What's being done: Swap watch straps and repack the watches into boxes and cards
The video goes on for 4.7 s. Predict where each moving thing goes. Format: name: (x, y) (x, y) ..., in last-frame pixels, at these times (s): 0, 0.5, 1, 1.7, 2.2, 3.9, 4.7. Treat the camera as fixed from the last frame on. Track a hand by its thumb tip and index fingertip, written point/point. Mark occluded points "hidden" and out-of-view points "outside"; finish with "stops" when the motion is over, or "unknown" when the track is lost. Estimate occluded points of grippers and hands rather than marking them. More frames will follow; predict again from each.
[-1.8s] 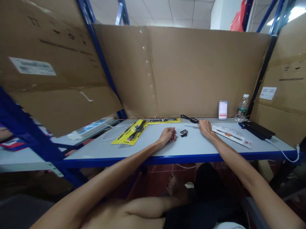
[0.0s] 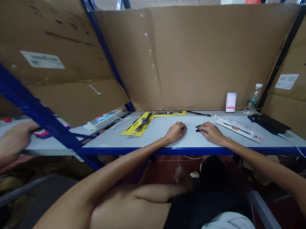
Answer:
right hand: (201, 131)/(198, 132) (203, 131)/(198, 131) (202, 131)/(198, 130) (213, 133)/(211, 134) (215, 131)/(212, 134) (179, 183)/(175, 183) (204, 135)/(199, 134)

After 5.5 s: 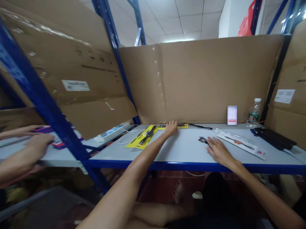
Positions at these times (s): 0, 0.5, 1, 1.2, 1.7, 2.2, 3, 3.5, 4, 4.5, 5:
small square watch body: (202, 139) (202, 138) hidden hidden hidden hidden hidden hidden (212, 138) stops
yellow backing card: (172, 126) (173, 126) (175, 130) (176, 133) (179, 139) (179, 140) (183, 141) (183, 142) (186, 147) (201, 146) (198, 139)
black watch with looped strap: (172, 125) (174, 125) (175, 130) (176, 132) (178, 138) (178, 138) (182, 140) (182, 140) (187, 144) (179, 143) (179, 142)
clear plastic blister cover: (172, 126) (173, 126) (175, 130) (176, 132) (179, 138) (178, 139) (183, 141) (183, 141) (186, 146) (180, 144) (180, 142)
right hand: (206, 147)/(205, 139) (200, 145)/(200, 138) (203, 141)/(202, 137) (206, 140)/(206, 137) (205, 132)/(201, 133) (197, 134)/(196, 135) (203, 135)/(203, 136) (203, 136)/(203, 140) (204, 145)/(204, 149) (226, 145)/(224, 147) unknown

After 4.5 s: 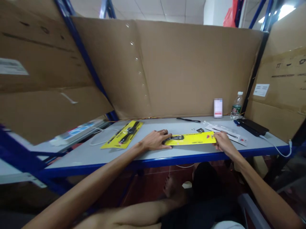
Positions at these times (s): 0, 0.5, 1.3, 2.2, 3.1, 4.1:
yellow backing card: (190, 139) (187, 133) (183, 125) (166, 131) stops
clear plastic blister cover: (167, 139) (168, 136) (163, 120) (173, 125) (219, 117) (213, 125)
left hand: (172, 147)/(171, 137) (171, 145)/(169, 137) (165, 130)/(162, 121) (180, 137)/(177, 122) (169, 131)/(169, 120) (173, 136)/(174, 125)

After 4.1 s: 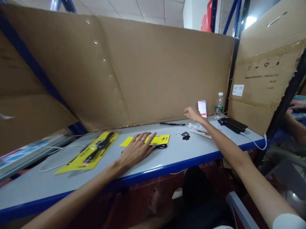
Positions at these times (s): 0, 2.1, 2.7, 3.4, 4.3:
yellow backing card: (149, 140) (149, 140) (149, 140) (149, 140) (142, 133)
clear plastic blister cover: (198, 127) hidden (194, 122) (174, 121) (179, 121)
left hand: (155, 145)/(155, 133) (171, 157)/(174, 144) (171, 157)/(175, 143) (172, 158)/(175, 145) (124, 132)/(122, 131)

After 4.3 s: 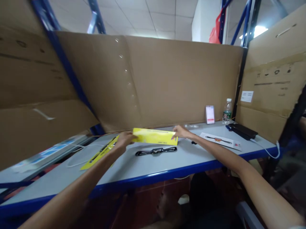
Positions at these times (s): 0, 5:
yellow watch blister pack: (108, 151) (118, 147)
left hand: (139, 135)/(137, 133) (129, 145)/(116, 143)
right hand: (174, 138)/(175, 136) (182, 204)/(182, 212)

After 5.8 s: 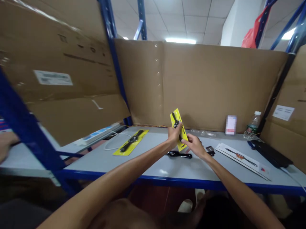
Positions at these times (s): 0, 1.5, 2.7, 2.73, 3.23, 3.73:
yellow watch blister pack: (179, 129) (179, 137) (181, 139) (180, 139) (186, 139) (192, 139)
left hand: (183, 122)/(180, 127) (180, 142)/(177, 132) (181, 144)/(179, 133) (181, 145)/(179, 133) (184, 147)/(182, 137) (190, 149)/(191, 134)
right hand: (180, 142)/(181, 140) (203, 136)/(201, 134) (204, 138)/(204, 138) (204, 138)/(204, 138) (205, 138)/(206, 139) (213, 142)/(214, 142)

